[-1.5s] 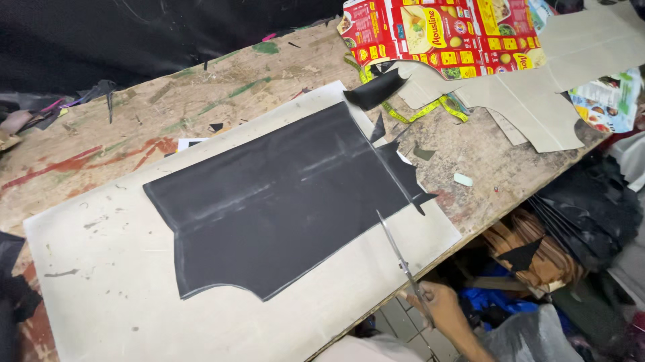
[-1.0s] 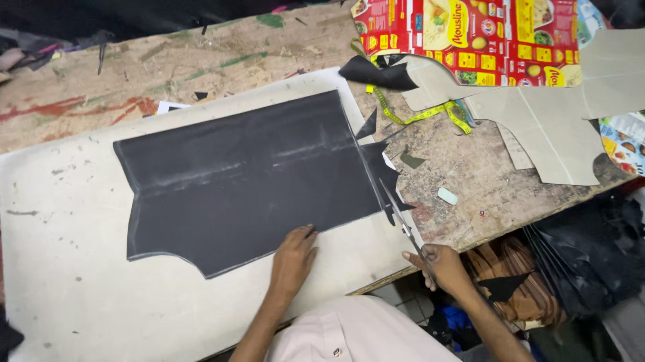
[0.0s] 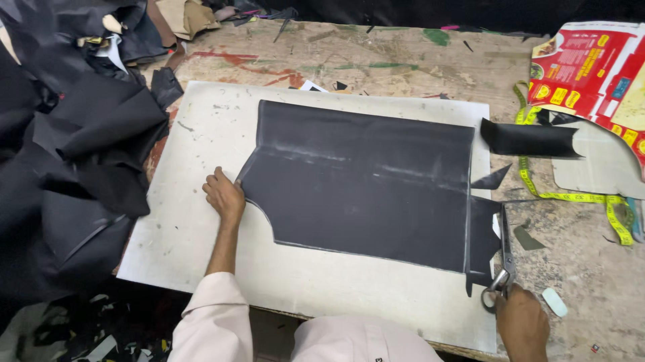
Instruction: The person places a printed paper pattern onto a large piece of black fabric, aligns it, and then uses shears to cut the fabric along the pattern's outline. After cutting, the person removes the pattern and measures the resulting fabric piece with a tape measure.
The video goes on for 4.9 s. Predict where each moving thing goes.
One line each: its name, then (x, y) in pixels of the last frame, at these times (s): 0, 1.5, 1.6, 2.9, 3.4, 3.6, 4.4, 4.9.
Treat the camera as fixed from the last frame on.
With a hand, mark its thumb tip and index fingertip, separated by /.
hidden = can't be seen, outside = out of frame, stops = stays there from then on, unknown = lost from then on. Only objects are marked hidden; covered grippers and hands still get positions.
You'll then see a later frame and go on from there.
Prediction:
large metal shears: (506, 261) (500, 277) (500, 277) (500, 277) (500, 277) (500, 277) (503, 261) (515, 262)
black fabric panel with curved armhole: (358, 186) (341, 185) (342, 186) (285, 162) (265, 184) (267, 187) (269, 190) (292, 188)
left hand: (241, 178)/(225, 162) (261, 156)/(246, 142) (261, 156)/(246, 140) (195, 85)/(180, 13) (201, 133)/(180, 91) (195, 122)/(184, 104) (275, 223)/(279, 210) (328, 288)/(327, 276)
right hand: (489, 292)/(507, 292) (367, 286)/(377, 276) (389, 280)/(404, 270) (370, 272)/(368, 272) (320, 307)/(321, 327) (301, 279)/(312, 275) (454, 285)/(464, 270) (512, 307)/(529, 296)

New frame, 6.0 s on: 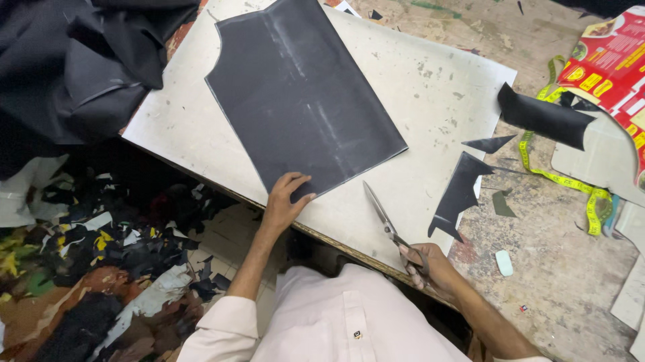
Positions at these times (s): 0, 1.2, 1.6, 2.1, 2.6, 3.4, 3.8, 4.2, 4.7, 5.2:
large metal shears: (391, 232) (374, 211) (376, 215) (379, 215) (379, 216) (377, 218) (375, 216) (372, 218) (364, 201) (352, 180)
left hand: (315, 198)/(310, 177) (330, 180)/(328, 172) (330, 177)/(328, 175) (330, 177)/(328, 174) (330, 177)/(328, 176) (331, 178)/(328, 177) (331, 179)/(328, 177) (329, 178)/(326, 175) stops
right hand: (403, 246)/(410, 267) (373, 226)/(386, 237) (373, 227)/(383, 238) (378, 231)/(386, 239) (378, 233)/(386, 237) (379, 234)/(384, 237) (377, 233)/(386, 236) (370, 234)/(385, 241) (358, 213)/(370, 218) (349, 190)/(356, 194)

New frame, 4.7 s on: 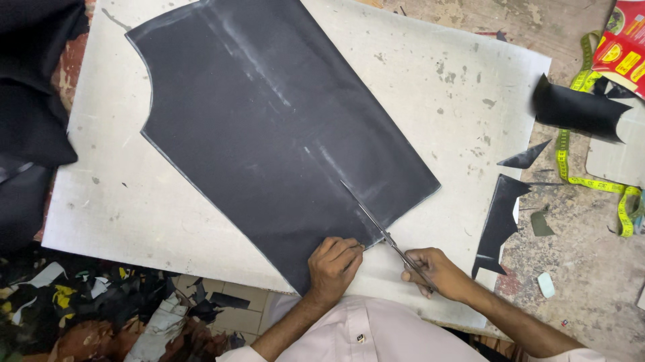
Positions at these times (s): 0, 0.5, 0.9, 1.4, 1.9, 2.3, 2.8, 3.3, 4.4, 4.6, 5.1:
large metal shears: (389, 239) (367, 214) (357, 202) (342, 188) (327, 171) (324, 168) (307, 141) (285, 117) (239, 63) (238, 62) (212, 36)
left hand: (361, 249)/(359, 250) (360, 250)/(359, 249) (359, 249)/(358, 247) (357, 249)/(355, 248) (337, 221)/(338, 209) (231, 30)/outside (225, 29)/(202, 0) (214, 28)/outside (201, 30)/outside stops
right hand: (400, 276)/(414, 279) (386, 253)/(395, 256) (376, 237)/(387, 243) (359, 217)/(376, 224) (345, 206)/(363, 212) (345, 202)/(363, 212) (332, 183)/(351, 191) (317, 159)/(334, 168) (277, 116)/(299, 128) (274, 117)/(298, 129) (255, 98)/(279, 108)

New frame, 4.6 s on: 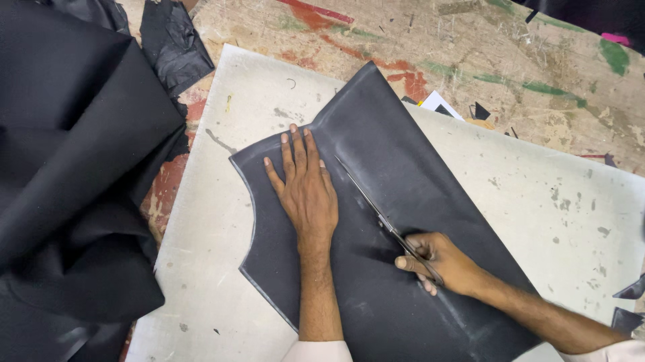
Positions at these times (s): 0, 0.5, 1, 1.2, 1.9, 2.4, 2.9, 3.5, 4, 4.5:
large metal shears: (386, 223) (369, 203) (355, 187) (357, 187) outside outside outside outside outside outside
black fabric panel with curved armhole: (373, 253) (373, 253) (373, 253) (373, 253) (374, 260) (379, 294) (389, 356) outside (303, 276) (308, 290)
left hand: (321, 164)/(305, 134) (319, 163)/(303, 134) (319, 163)/(302, 134) (318, 164)/(301, 134) (312, 153)/(302, 122) (335, 199)/(305, 159) (375, 259)/(379, 228) outside outside outside
right hand: (398, 260)/(419, 269) (377, 239)/(401, 248) (362, 222)/(384, 231) (368, 226)/(393, 232) outside outside outside (546, 297)/(511, 288) outside outside

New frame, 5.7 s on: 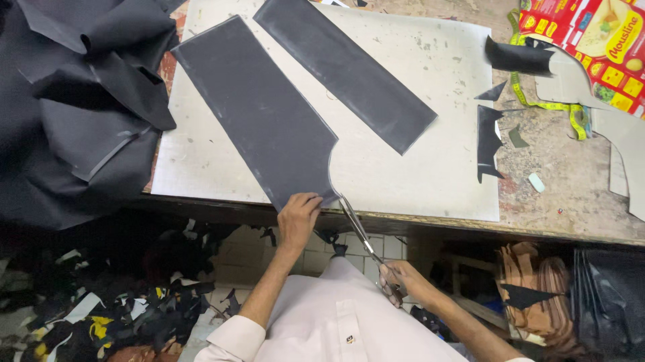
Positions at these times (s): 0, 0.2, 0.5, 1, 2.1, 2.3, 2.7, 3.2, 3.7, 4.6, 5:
large metal shears: (369, 247) (363, 249) (351, 235) (348, 231) (334, 236) (331, 238) (324, 202) (321, 203) (307, 200) (303, 202) (304, 183)
black fabric panel with curved armhole: (260, 116) (256, 118) (258, 115) (258, 116) (254, 111) (253, 110) (252, 109) (254, 109) (252, 101) stops
left hand: (317, 207)/(318, 198) (319, 214)/(323, 204) (317, 216)/(321, 207) (317, 217)/(321, 208) (297, 192)/(297, 190) (298, 192)/(299, 191) (298, 192)/(299, 190) (290, 186)/(292, 184) (274, 155)/(275, 153) (275, 147)/(276, 146) (276, 148)/(276, 146)
right hand: (381, 266)/(388, 284) (373, 268)/(385, 282) (358, 261)/(372, 270) (351, 260)/(369, 268) (333, 267)/(339, 279) (332, 264)/(337, 280) (322, 226)/(326, 241) (315, 225)/(319, 242) (299, 218)/(295, 236) (297, 216)/(287, 234) (291, 190)/(284, 210)

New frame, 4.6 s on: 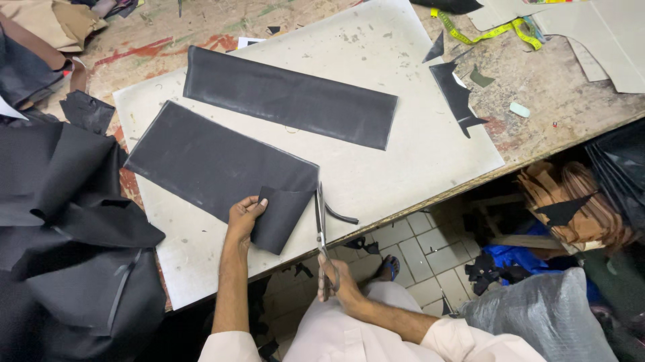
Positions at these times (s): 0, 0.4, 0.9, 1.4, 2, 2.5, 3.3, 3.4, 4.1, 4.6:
large metal shears: (321, 238) (313, 220) (310, 219) (469, 215) (445, 112) (447, 124) stops
black fabric panel with curved armhole: (224, 169) (224, 170) (223, 172) (227, 166) (246, 137) (401, 137) (279, 168) (281, 174) (272, 182) (277, 182)
left hand: (268, 199)/(268, 197) (269, 200)/(269, 198) (268, 200)/(267, 197) (262, 195)/(263, 192) (280, 187)/(286, 180) (324, 104)/(350, 105) (160, 121)/(162, 106) (165, 134)/(168, 122) (163, 137)/(163, 135) (171, 145)/(163, 140)
right hand: (323, 254)/(322, 275) (304, 233)/(308, 254) (304, 232)/(305, 252) (449, 221)/(446, 239) (436, 137)/(449, 129) (345, 181)/(325, 141) (346, 213)/(331, 195) (335, 222)/(335, 203) (372, 180)/(393, 177) (376, 182)/(397, 178)

